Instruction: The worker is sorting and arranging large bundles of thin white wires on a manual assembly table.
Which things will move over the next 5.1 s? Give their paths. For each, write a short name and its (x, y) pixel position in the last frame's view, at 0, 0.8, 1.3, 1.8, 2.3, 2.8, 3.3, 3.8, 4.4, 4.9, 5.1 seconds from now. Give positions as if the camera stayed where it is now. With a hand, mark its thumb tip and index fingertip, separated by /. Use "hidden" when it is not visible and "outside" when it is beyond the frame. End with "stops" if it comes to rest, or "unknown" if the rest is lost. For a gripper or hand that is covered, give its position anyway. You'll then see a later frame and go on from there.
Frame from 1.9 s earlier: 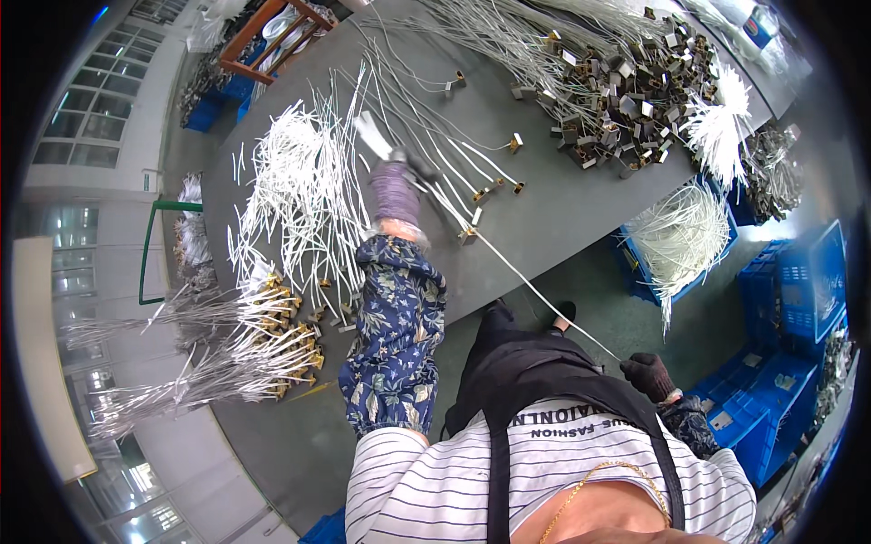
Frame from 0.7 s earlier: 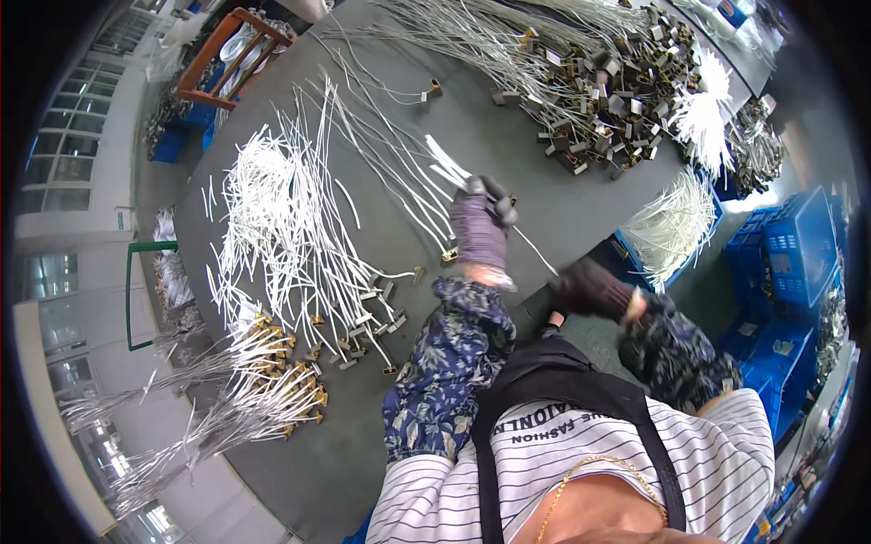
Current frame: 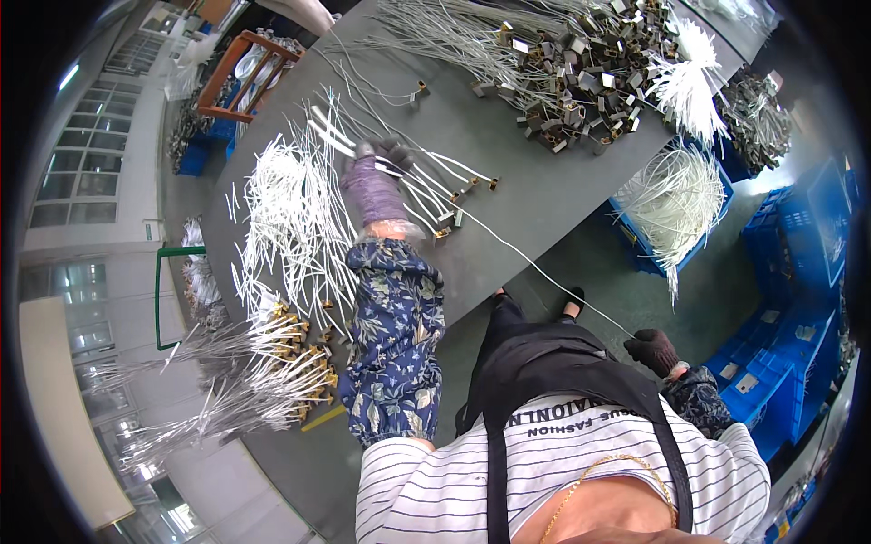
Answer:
small bunch of white sleeves: (340, 137) (415, 177) (357, 182) (432, 150) (348, 125) (347, 147) (469, 181) (448, 174) (383, 159) (444, 176) (396, 182)
white wire with metal clip: (506, 243) (425, 164) hidden hidden hidden hidden hidden hidden hidden hidden hidden
white wire with metal clip: hidden hidden (417, 114) (526, 238) (516, 235) (506, 250) (517, 228) (446, 172) (444, 198) (446, 179) hidden
left hand: (371, 143)/(384, 143) (423, 194)/(428, 202) (375, 184)/(386, 182) (454, 152)/(464, 149) (373, 122)/(388, 119) (370, 145)/(382, 144) (475, 184)/(487, 189) (447, 181)/(449, 185) (408, 157)/(411, 165) (451, 183)/(453, 191) (409, 188)/(417, 192)
right hand: (629, 344)/(632, 352) (469, 194)/(475, 170) (456, 129)/(457, 122) (637, 349)/(639, 353) (640, 345)/(641, 349) (644, 342)/(646, 346) (631, 329)/(633, 334) (510, 231)/(510, 215) (504, 257)/(504, 269) (474, 220)/(481, 194) (460, 185)/(463, 152)

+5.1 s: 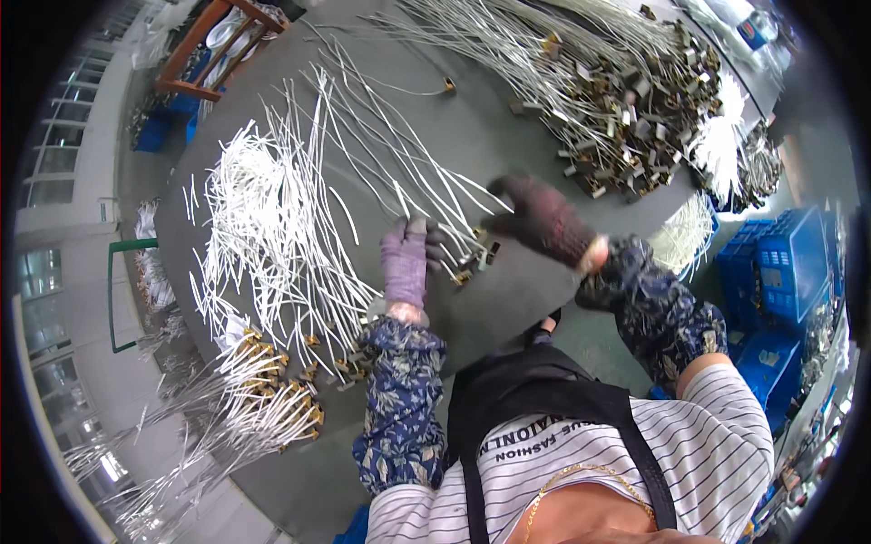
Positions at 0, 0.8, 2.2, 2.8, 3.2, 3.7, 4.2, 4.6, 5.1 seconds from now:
small bunch of white sleeves: (404, 207) (455, 187) hidden hidden hidden hidden hidden hidden hidden
short white sleeve: (347, 214) (347, 214) (347, 214) (352, 197) (393, 183) (481, 203) (567, 188) (492, 115) (458, 143)
white wire with metal clip: hidden (529, 247) (463, 151) (410, 134) hidden hidden hidden hidden hidden
white wire with metal clip: hidden hidden hidden hidden hidden (577, 101) (611, 292) (617, 294) (585, 286)
left hand: (422, 218)/(428, 220) (474, 198)/(484, 196) (518, 240)/(509, 245) (368, 206)/(354, 212) (406, 193)/(405, 197) (502, 225)/(505, 224) (571, 199)/(576, 198) (502, 128)/(508, 127) (488, 155)/(494, 157)
right hand: (490, 224)/(494, 182) (563, 293)/(568, 290) (530, 279)/(521, 242) (520, 267)/(518, 254) (599, 162)/(607, 134) (597, 168)/(610, 152) (632, 392)/(631, 394) (641, 402)/(640, 404) (641, 393)/(641, 395)

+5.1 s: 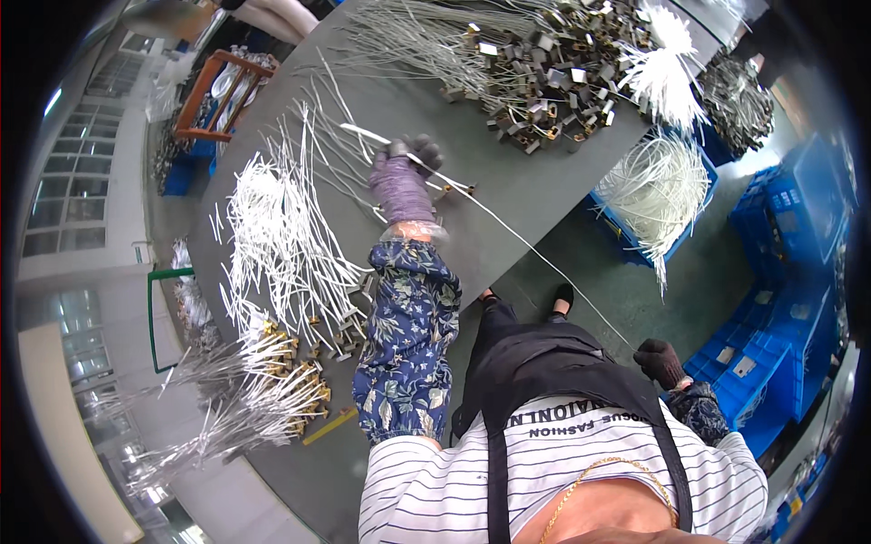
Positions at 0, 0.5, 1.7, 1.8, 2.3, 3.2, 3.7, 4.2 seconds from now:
thick bundle of white sleeves: hidden hidden (294, 258) (298, 266) (254, 285) (298, 247) (295, 247) (345, 246)
white wire with metal clip: (506, 228) (430, 134) (396, 137) stops
left hand: (407, 141)/(415, 141) (435, 197)/(432, 195) (299, 268)/(288, 269) (305, 280)/(300, 279) (267, 284)/(271, 291) (305, 247)/(316, 249) (291, 227)/(299, 225) (360, 239)/(366, 236)
right hand: (636, 354)/(638, 357) (505, 213)/(504, 194) (523, 211)/(532, 204) (516, 212)/(524, 206) (518, 212)/(522, 207) (335, 211)/(335, 211) (368, 217)/(362, 233) (370, 232)/(372, 219)

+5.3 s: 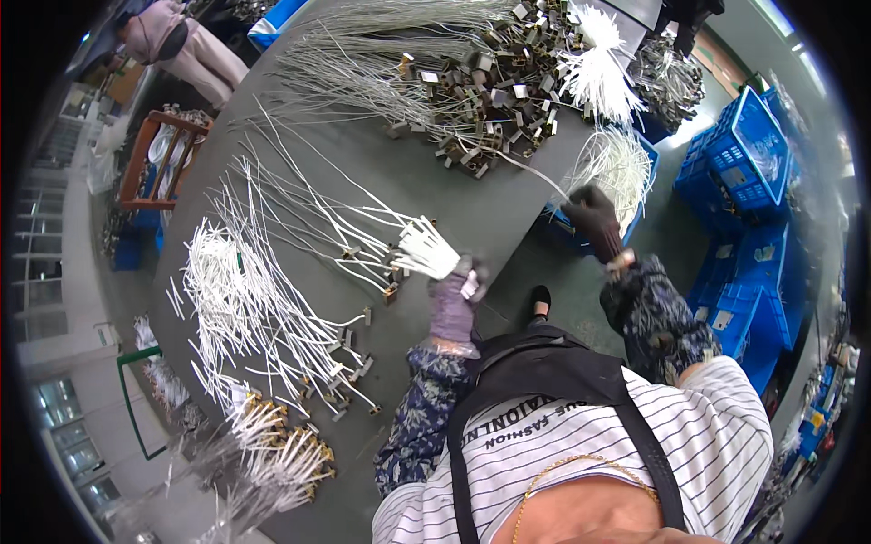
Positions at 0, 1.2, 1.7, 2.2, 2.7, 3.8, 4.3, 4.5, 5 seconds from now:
thick bundle of white sleeves: (438, 258) (423, 198) (439, 226) (415, 228) (413, 175) (288, 272) (401, 234) (350, 223) (386, 193)
white wire with metal clip: (504, 158) (532, 254) (433, 235) hidden hidden hidden hidden hidden hidden
white wire with metal clip: hidden hidden hidden (455, 132) (550, 246) (448, 280) (391, 228) (381, 208) hidden
left hand: (463, 258)/(467, 259) (474, 201)/(477, 203) (457, 226)/(446, 224) (440, 219)/(449, 219) (433, 165)/(440, 166) (295, 257)/(304, 245) (412, 251)/(401, 257) (386, 231)/(389, 241) (400, 184)/(411, 181)
right hand: (559, 207)/(567, 202) (640, 315)/(639, 319) (533, 271)/(525, 252) (502, 169)/(508, 158) (640, 341)/(640, 329) (575, 309)/(575, 299) (463, 257)/(459, 237) (454, 228)/(457, 219) (625, 336)/(628, 329)

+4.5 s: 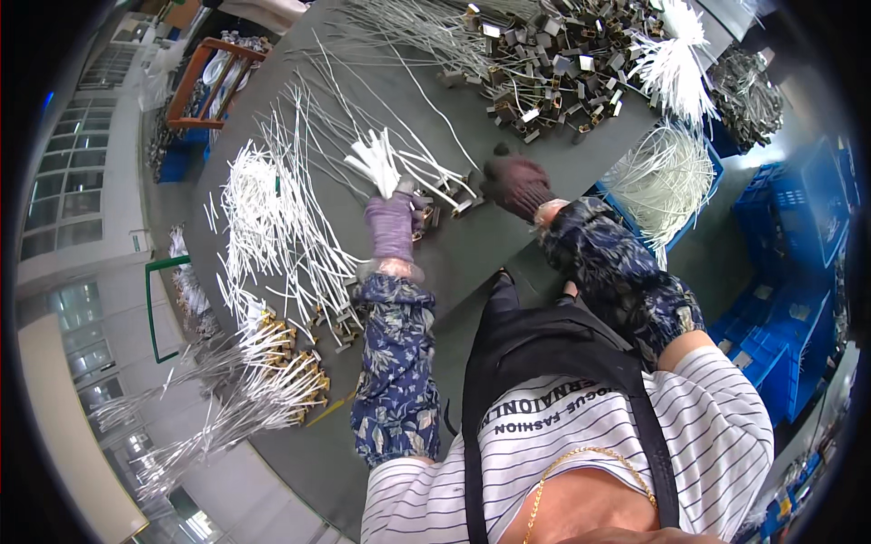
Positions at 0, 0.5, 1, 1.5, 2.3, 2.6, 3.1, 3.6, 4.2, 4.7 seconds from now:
thick bundle of white sleeves: (381, 167) (421, 143) (351, 118) (375, 163) (367, 173) (346, 155) (515, 169) (412, 119) (514, 185) (455, 167)
white wire with metal clip: hidden (529, 227) (514, 216) (483, 206) (408, 180) (413, 144) hidden hidden hidden hidden
white wire with metal clip: hidden hidden hidden hidden hidden hidden (545, 169) (565, 232) (540, 214) (454, 163)
left hand: (416, 180)/(418, 191) (436, 135)/(449, 135) (382, 106)/(395, 108) (429, 155)/(442, 163) (396, 160)/(413, 166) (371, 173)/(370, 181) (537, 172)/(546, 177) (440, 107)/(449, 108) (549, 197)/(552, 199) (482, 177)/(473, 185)
right hand: (488, 190)/(494, 181) (640, 345)/(645, 339) (647, 340)/(651, 336) (606, 289)/(608, 279) (482, 215)/(483, 210) (488, 184)/(497, 143) (606, 274)/(606, 267) (652, 353)/(652, 358) (636, 328)/(634, 330) (519, 232)/(520, 197)

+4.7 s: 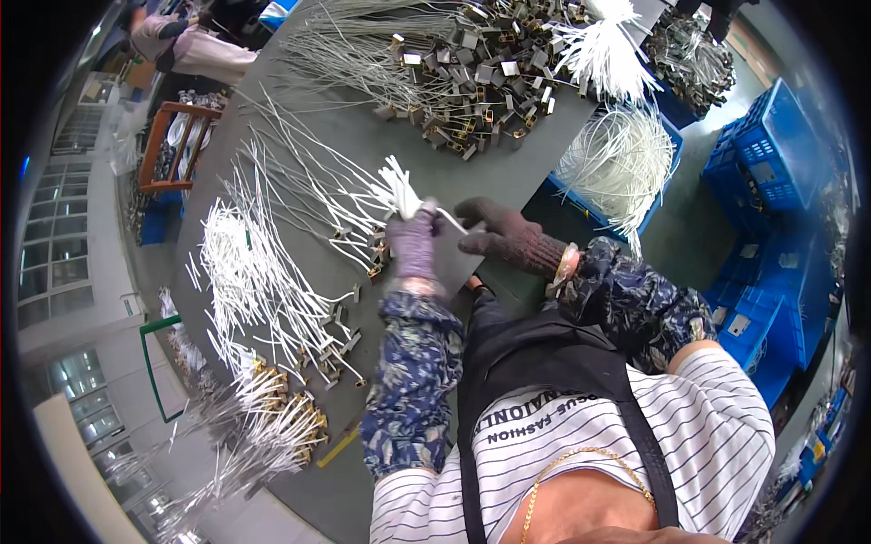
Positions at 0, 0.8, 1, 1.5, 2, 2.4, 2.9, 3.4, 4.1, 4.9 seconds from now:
thick bundle of white sleeves: (404, 194) (393, 166) (354, 154) (467, 177) (390, 189) (412, 203) (463, 180) (476, 197) (380, 161) (363, 192)
white wire with metal clip: hidden (502, 222) (511, 223) (501, 207) (385, 188) hidden hidden hidden hidden hidden
white wire with metal clip: hidden hidden hidden hidden hidden (456, 133) (493, 148) (537, 221) (522, 258) (377, 172)
left hand: (431, 199)/(425, 208) (414, 154)/(423, 156) (374, 140)/(384, 141) (460, 161)/(472, 161) (416, 198)/(417, 210) (436, 196)/(447, 198) (481, 176)/(487, 181) (487, 189)/(500, 190) (409, 151)/(421, 152) (381, 202)/(380, 210)
right hand: (472, 247)/(469, 212) (626, 328)/(627, 322) (637, 336)/(635, 334) (623, 310)/(621, 302) (466, 220)/(464, 177) (509, 162)/(514, 144) (544, 185)/(548, 168) (605, 298)/(608, 297) (652, 331)/(655, 337) (494, 219)/(502, 174)

